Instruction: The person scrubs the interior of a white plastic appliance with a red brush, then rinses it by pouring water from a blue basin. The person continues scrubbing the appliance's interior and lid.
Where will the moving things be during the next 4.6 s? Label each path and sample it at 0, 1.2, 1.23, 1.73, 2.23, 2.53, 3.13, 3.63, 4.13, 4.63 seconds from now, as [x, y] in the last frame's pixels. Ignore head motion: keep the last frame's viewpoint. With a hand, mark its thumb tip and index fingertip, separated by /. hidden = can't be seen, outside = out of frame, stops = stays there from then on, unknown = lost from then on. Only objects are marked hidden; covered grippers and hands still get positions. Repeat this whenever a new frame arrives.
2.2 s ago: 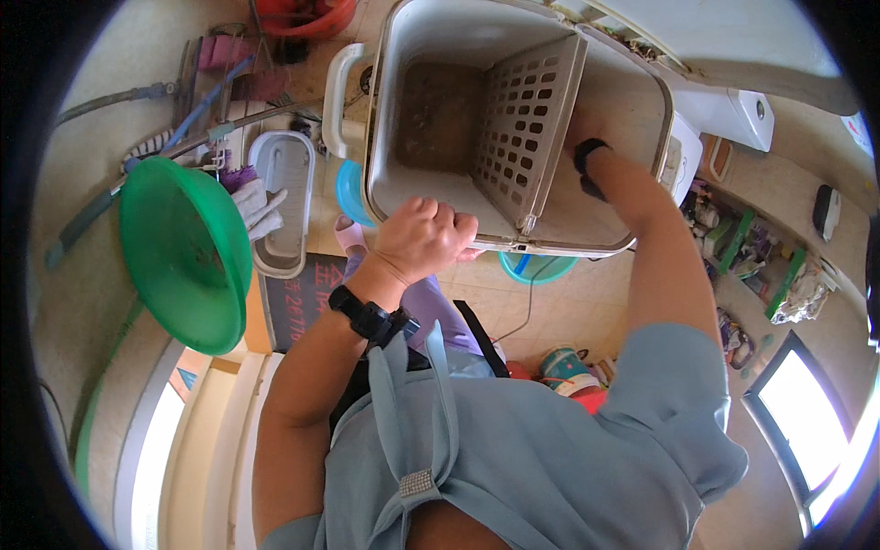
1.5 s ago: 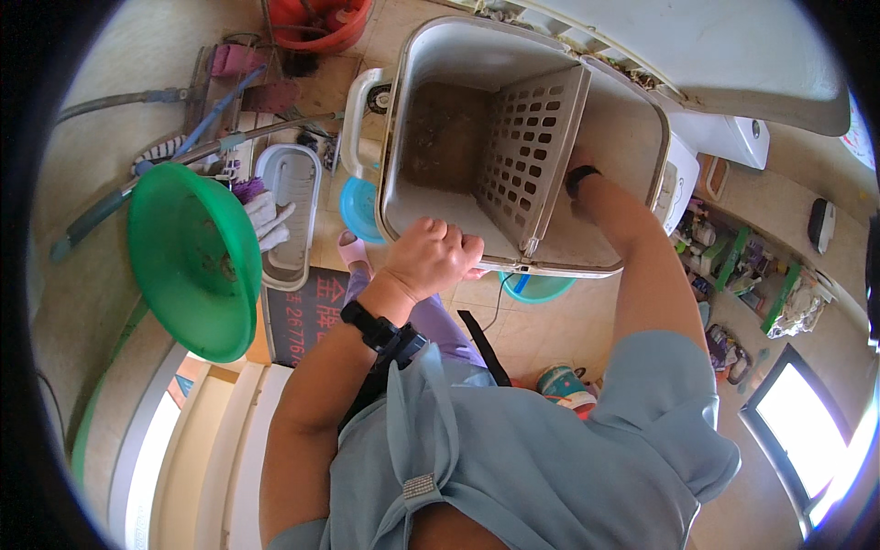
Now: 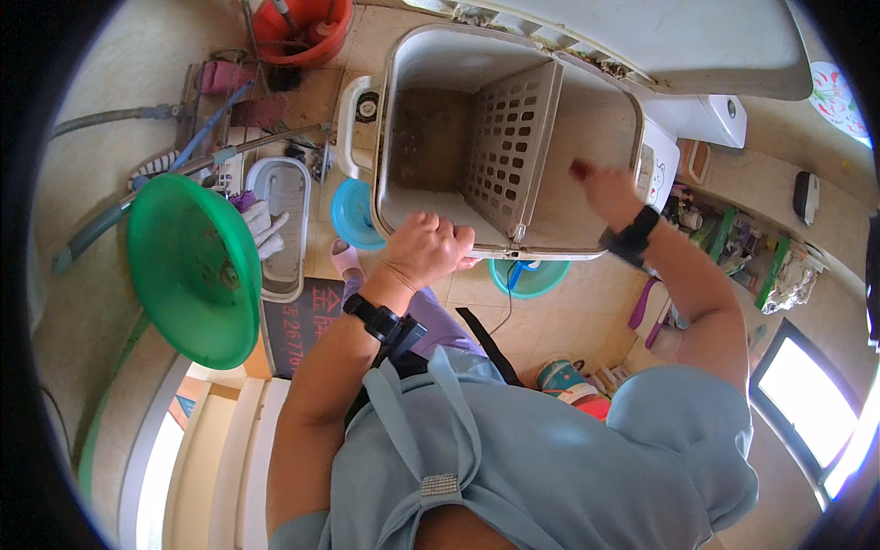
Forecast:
white plastic bin with hinged lid: [506, 142] [509, 144] [508, 144] [509, 146] [508, 147] [509, 147] [509, 148] [516, 149] [517, 147] [524, 138]
red scrub brush: [583, 172] [538, 224] [545, 227] [553, 222] [545, 242] [554, 245] [608, 253] [544, 250] [533, 250] [549, 229]
left hand: [469, 258]/[451, 243] [468, 258]/[450, 239] [468, 258]/[450, 238] [469, 257]/[449, 237] [468, 258]/[450, 240] [468, 256]/[449, 240] [470, 257]/[451, 239] [475, 247]/[455, 234] [409, 229]/[407, 218] [458, 241]/[450, 234]
right hand: [603, 175]/[610, 179] [548, 227]/[559, 227] [553, 230]/[562, 228] [558, 243]/[562, 239] [591, 255]/[587, 256] [600, 267]/[590, 261] [599, 292]/[611, 260] [512, 280]/[548, 269] [508, 269]/[548, 258] [520, 252]/[555, 238]

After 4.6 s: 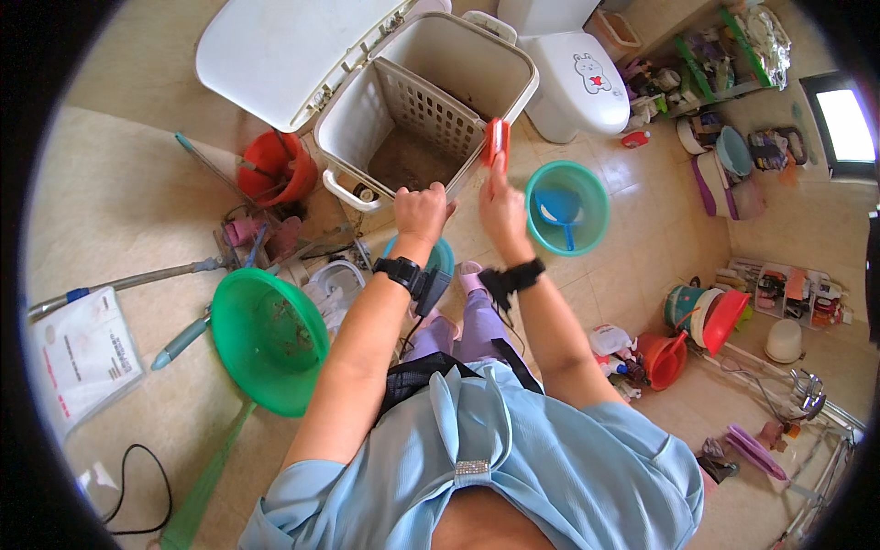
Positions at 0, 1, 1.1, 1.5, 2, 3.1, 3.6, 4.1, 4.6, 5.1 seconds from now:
white plastic bin with hinged lid: [425, 109] [426, 109] [419, 112] [377, 118] stops
red scrub brush: [495, 146] [466, 183] [485, 149] [460, 164] [472, 149] [418, 82] [417, 95] [432, 89] [439, 85] [446, 89]
left hand: [450, 207]/[436, 204] [417, 205]/[407, 190] [424, 204]/[412, 192] [437, 201]/[416, 189] [418, 215]/[396, 184] [426, 225]/[400, 200] [428, 226]/[403, 200] stops
right hand: [491, 178]/[506, 148] [454, 212]/[474, 183] [469, 178]/[486, 153] [458, 194]/[466, 167] [466, 182]/[475, 151] [445, 71]/[416, 81] [426, 86]/[426, 84] [441, 78]/[444, 77] [441, 82]/[438, 84] [457, 92]/[463, 88]

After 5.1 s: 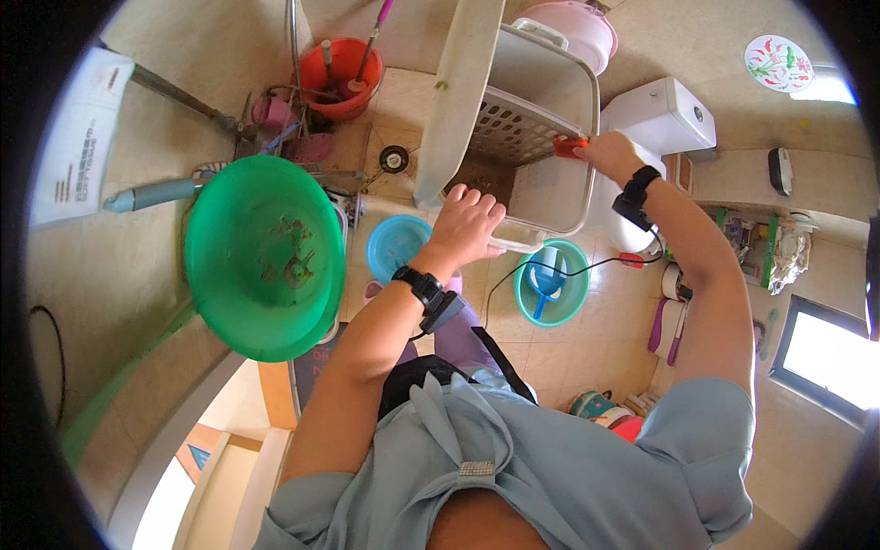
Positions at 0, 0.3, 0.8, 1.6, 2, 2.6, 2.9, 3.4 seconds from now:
red scrub brush: [573, 147] [511, 180] [452, 198] [463, 203] [491, 198] [541, 191] [549, 188] [536, 216]
right hand: [581, 157]/[585, 157] [532, 181]/[529, 179] [458, 191]/[455, 188] [474, 205]/[475, 203] [483, 211]/[480, 213] [557, 186]/[556, 178] [563, 197]/[564, 194] [562, 203]/[557, 202]

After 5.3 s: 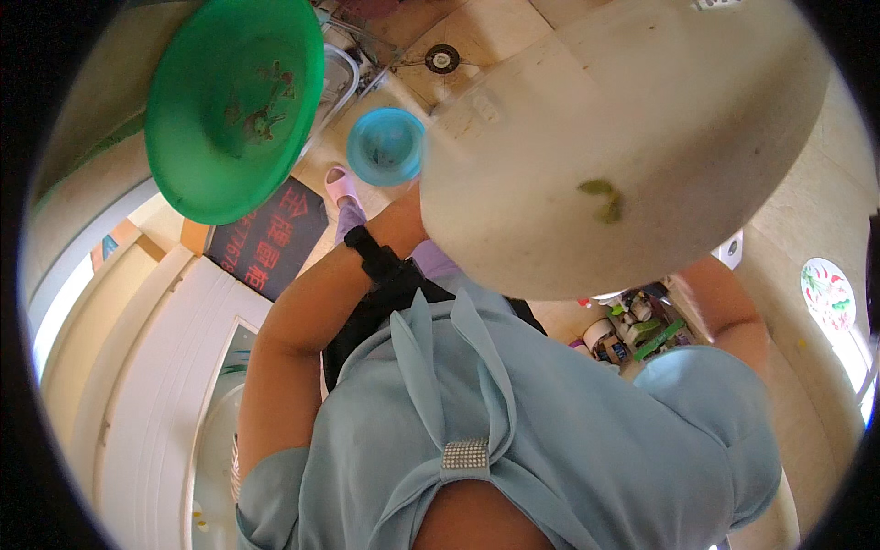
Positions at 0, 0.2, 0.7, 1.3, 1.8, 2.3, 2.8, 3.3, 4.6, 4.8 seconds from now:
white plastic bin with hinged lid: [605, 158] [606, 161] [591, 170] [576, 135] [583, 143] [584, 135] [574, 130] [626, 141] [563, 240] [544, 269]
red scrub brush: hidden hidden hidden [492, 189] [501, 188] [528, 215] [566, 198] [634, 205] [598, 273] [567, 308]
left hand: [471, 230]/[491, 205] [467, 234]/[489, 207] [468, 233]/[488, 208] [458, 234]/[492, 192] [467, 246]/[522, 160] [453, 213]/[507, 169] [449, 174]/[449, 171] [523, 174]/[529, 170] [499, 276]/[502, 277] [470, 309]/[474, 312]
right hand: [577, 252]/[578, 248] [575, 243]/[575, 238] [514, 196]/[517, 193] [500, 199]/[505, 202] [503, 199]/[508, 218] [538, 235]/[536, 234] [567, 234]/[571, 215] [617, 244]/[634, 219] [567, 302]/[606, 297] [537, 328]/[574, 329]

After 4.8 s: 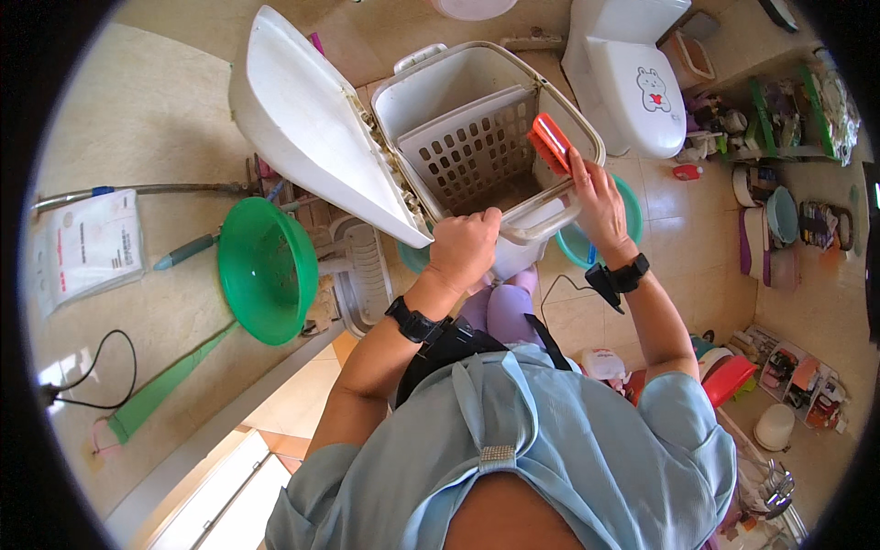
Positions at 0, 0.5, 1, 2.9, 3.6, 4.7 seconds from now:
white plastic bin with hinged lid: [481, 146] [501, 212] [499, 201] [503, 195] [504, 200] [505, 212]
red scrub brush: [554, 146] [584, 267] [552, 288] [435, 241] [475, 281] [583, 353]
left hand: [488, 231]/[488, 227] [516, 314]/[517, 313] [513, 304]/[514, 300] [525, 304]/[523, 307] [522, 304]/[521, 301] [504, 318]/[468, 287]
right hand: [577, 192]/[573, 148] [590, 279]/[591, 254] [550, 292]/[552, 261] [454, 223]/[442, 210] [489, 272]/[486, 254] [582, 339]/[578, 316]

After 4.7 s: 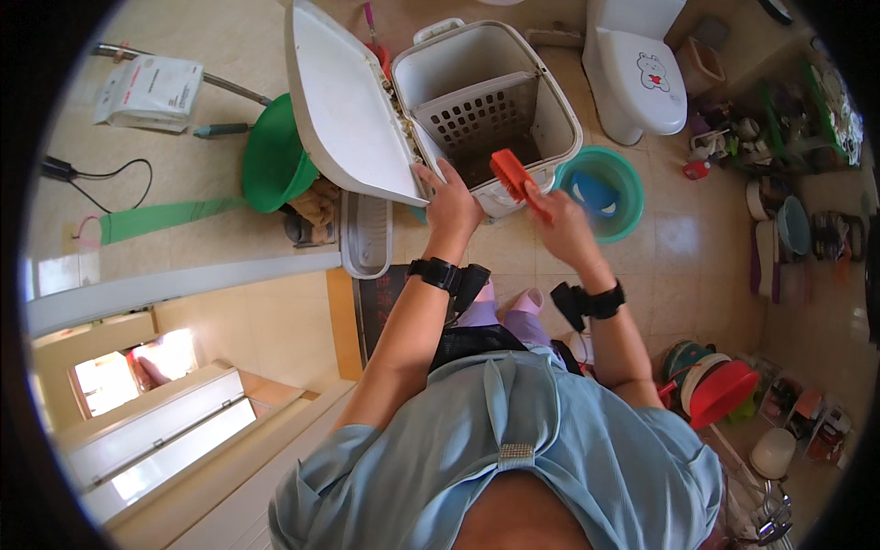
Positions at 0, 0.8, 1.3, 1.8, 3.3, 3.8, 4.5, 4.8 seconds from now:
white plastic bin with hinged lid: [483, 118] [474, 111] [438, 153] stops
red scrub brush: [516, 179] [520, 202] [581, 235] [554, 252] [510, 232] stops
small blue basin: [418, 213] [418, 213] [418, 213] [418, 213] [420, 225] [415, 227] [409, 243] [409, 270]
blue plastic dustpan: [595, 195] [595, 195] [595, 195] [595, 195] [597, 199] [597, 207] [631, 214] [637, 245]
left hand: [466, 201]/[436, 161] [476, 188]/[470, 183] [537, 236]/[543, 213] [557, 243]/[557, 238] [440, 212]/[439, 215] [430, 212]/[432, 212] [404, 242]/[406, 244] [412, 274]/[412, 274]
right hand: [534, 211]/[529, 182] [517, 234]/[537, 202] [585, 241]/[573, 230] [557, 256]/[548, 257] [586, 225]/[593, 223] [591, 240]/[599, 234] [626, 261]/[636, 248] [618, 290]/[629, 290]

